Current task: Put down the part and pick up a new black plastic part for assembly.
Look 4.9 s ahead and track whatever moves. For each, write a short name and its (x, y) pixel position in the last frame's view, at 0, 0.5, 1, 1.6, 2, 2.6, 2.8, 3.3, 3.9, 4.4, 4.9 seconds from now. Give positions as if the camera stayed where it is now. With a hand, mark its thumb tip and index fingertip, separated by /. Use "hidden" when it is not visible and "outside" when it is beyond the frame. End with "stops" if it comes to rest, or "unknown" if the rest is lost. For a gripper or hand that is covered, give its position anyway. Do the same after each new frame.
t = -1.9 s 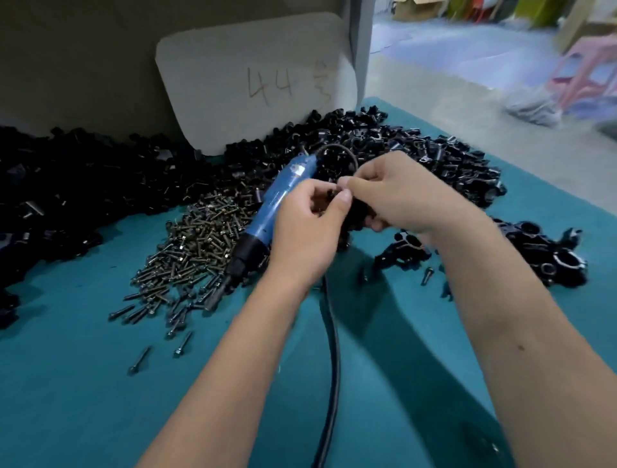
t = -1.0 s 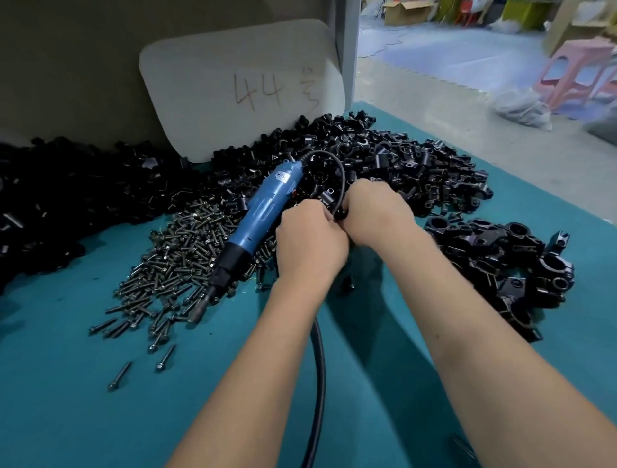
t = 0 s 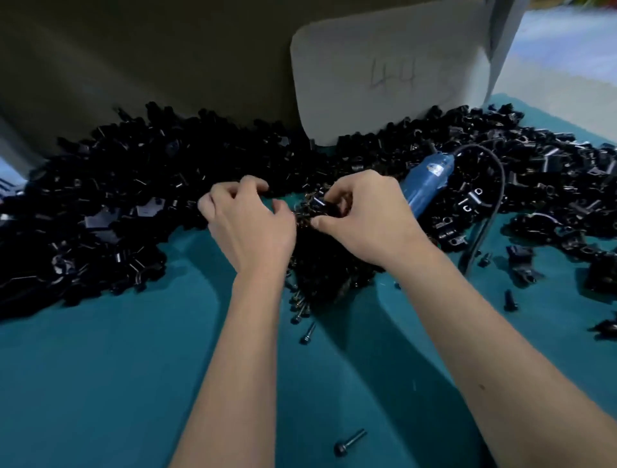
small black clamp cap: (325, 206) (328, 212) (339, 197) (392, 173) (390, 173) (394, 175) (394, 174) (388, 175) (388, 175) (388, 185) (396, 185)
black plastic clamp body: hidden hidden (269, 210) (342, 195) (336, 214) (337, 203) (324, 198) (344, 192) (369, 200) (376, 199) (383, 202)
left hand: (270, 197)/(265, 187) (260, 215)/(257, 210) (273, 215)/(269, 195) (328, 175)/(342, 193) (296, 172)/(344, 198) (351, 167)/(346, 182) (341, 174)/(326, 185) (344, 168)/(358, 178) (378, 183)/(383, 172) (385, 187)/(379, 174) (391, 190)/(395, 181)
right hand: (312, 216)/(323, 202) (311, 218)/(319, 204) (327, 208)/(335, 201) (385, 181)/(392, 168) (389, 174)/(390, 164) (385, 192)/(390, 165) (385, 192)/(395, 162) (393, 180)/(400, 160) (390, 181)/(393, 161) (396, 201)/(391, 176) (406, 200)/(401, 176)

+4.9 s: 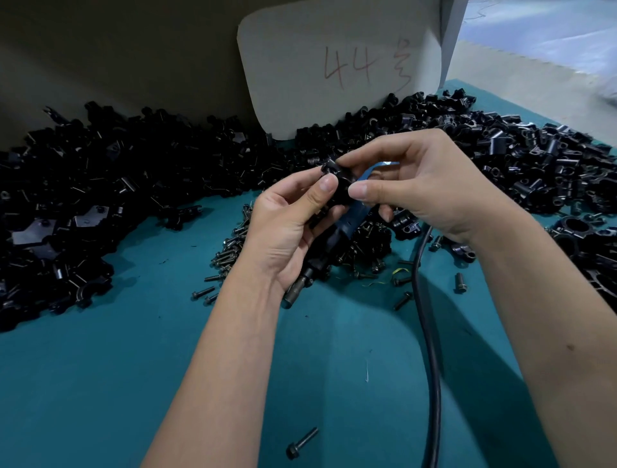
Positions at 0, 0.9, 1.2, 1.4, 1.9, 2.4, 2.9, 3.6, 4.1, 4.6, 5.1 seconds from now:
small black clamp cap: (339, 177) (305, 171) (316, 177) (320, 180) (322, 179) (325, 183) (319, 180) (325, 175) (318, 174) (335, 177) (337, 174)
black plastic clamp body: (328, 195) (295, 196) (304, 200) (309, 202) (310, 201) (312, 203) (308, 204) (313, 202) (306, 199) (324, 201) (327, 199)
metal screw: hidden hidden (366, 150) (388, 129) (339, 170) (342, 181) (321, 170) (334, 169) (333, 171) hidden hidden
left hand: (333, 182)/(338, 172) (300, 169)/(302, 170) (307, 177)/(303, 171) (316, 181)/(310, 175) (314, 181)/(317, 177) (313, 177)/(320, 181) (301, 171)/(324, 177) (309, 174)/(323, 172) (298, 177)/(313, 177) (328, 180)/(333, 164) (329, 185)/(330, 168)
right hand: (350, 191)/(345, 167) (406, 279)/(400, 277) (372, 154)/(362, 158) (382, 128)/(379, 131) (342, 166)/(344, 178) (350, 167)/(351, 176) (326, 168)/(338, 180) (336, 149)/(347, 177) (368, 170)/(363, 153) (336, 155)/(332, 154) (335, 155)/(338, 160)

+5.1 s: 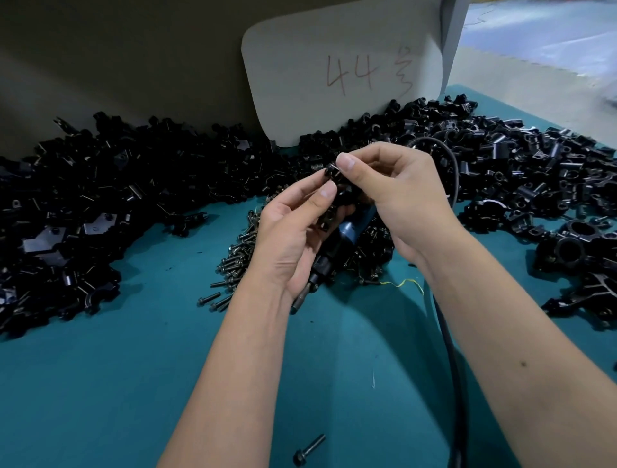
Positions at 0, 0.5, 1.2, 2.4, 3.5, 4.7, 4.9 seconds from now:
small black clamp cap: (341, 180) (338, 179) (336, 185) (335, 192) (344, 192) (323, 182) (326, 187)
black plastic clamp body: (331, 205) (329, 204) (327, 206) (326, 212) (335, 211) (309, 204) (316, 209)
metal screw: (336, 167) (334, 164) hidden hidden hidden (305, 175) (312, 180)
left hand: (333, 192)/(334, 174) (338, 200)/(331, 180) (336, 201)/(330, 186) (336, 209)/(329, 196) (348, 209)/(343, 198) (324, 196)/(320, 185) (344, 210)/(332, 193)
right hand: (338, 161)/(342, 166) (339, 160)/(339, 163) (338, 159)/(358, 200) (343, 176)/(345, 197) (347, 171)/(360, 205) (344, 177)/(330, 175) (342, 181)/(347, 186)

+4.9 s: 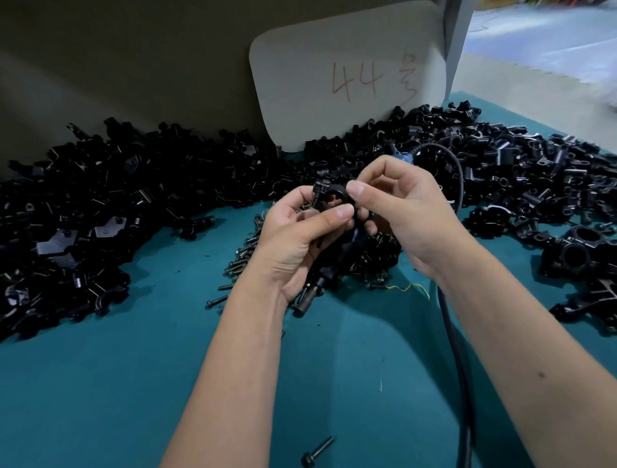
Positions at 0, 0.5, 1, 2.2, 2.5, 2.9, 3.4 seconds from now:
small black clamp cap: (334, 192) (342, 186) (339, 185) (329, 194) (322, 199) (323, 193) (306, 213)
black plastic clamp body: (324, 214) (330, 208) (330, 207) (317, 216) (311, 223) (315, 219) (302, 228)
left hand: (352, 215)/(339, 198) (351, 205)/(348, 188) (352, 204)/(348, 192) (323, 174)/(339, 185) (318, 187)/(316, 197) (313, 170)/(322, 188) (307, 195)/(303, 207)
right hand: (350, 187)/(354, 191) (364, 173)/(344, 174) (351, 173)/(360, 186) (336, 176)/(335, 187) (316, 213)/(320, 192) (317, 204)/(324, 186) (340, 201)/(363, 179)

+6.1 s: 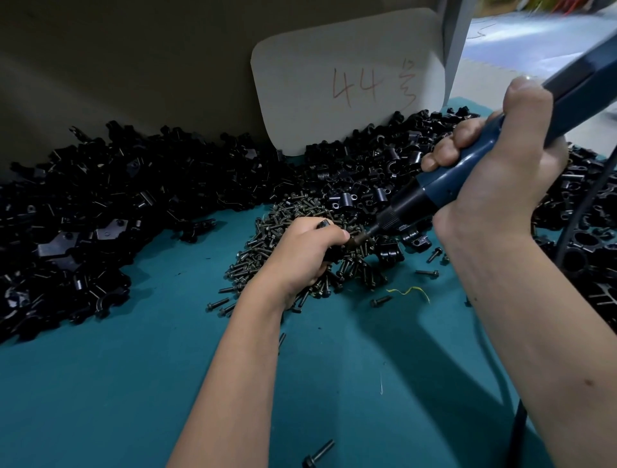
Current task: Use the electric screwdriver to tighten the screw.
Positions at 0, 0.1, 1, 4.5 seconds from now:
small black clamp cap: (336, 245) (337, 245) (337, 249) (336, 230)
black plastic clamp body: (327, 251) (327, 251) (329, 255) (330, 238)
metal screw: (323, 224) (324, 224) hidden (338, 232)
right hand: (493, 118)/(490, 139) (499, 82)/(494, 107) outside unknown

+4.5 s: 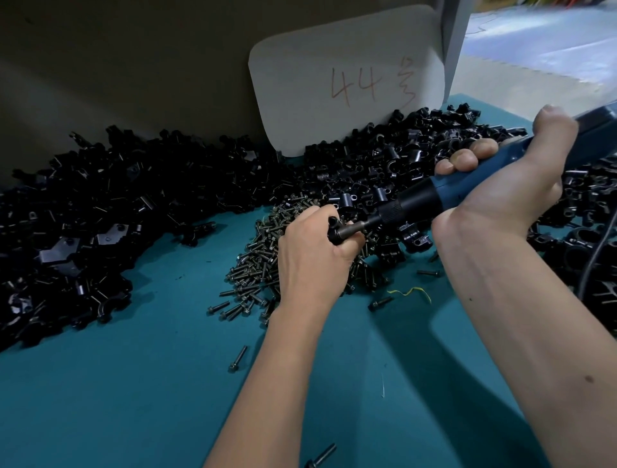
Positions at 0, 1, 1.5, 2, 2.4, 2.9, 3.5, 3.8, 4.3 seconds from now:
blue electric screwdriver: hidden hidden hidden (475, 154) (384, 218) (374, 244) stops
small black clamp cap: (335, 232) (331, 240) (338, 250) (279, 210) (314, 216) (410, 195) (610, 258) outside hidden
black plastic clamp body: (330, 239) (318, 248) (327, 256) (267, 227) (306, 233) (403, 216) (603, 277) outside hidden
small black clamp cap: hidden hidden hidden hidden hidden hidden hidden (476, 228) (384, 205)
left hand: (356, 232)/(334, 243) (329, 214)/(323, 234) (339, 223)/(337, 243) (260, 189)/(274, 216) (299, 190)/(312, 219) (368, 176)/(384, 196) (573, 257)/(579, 263) (458, 231)/(479, 232) (311, 212)/(319, 209)

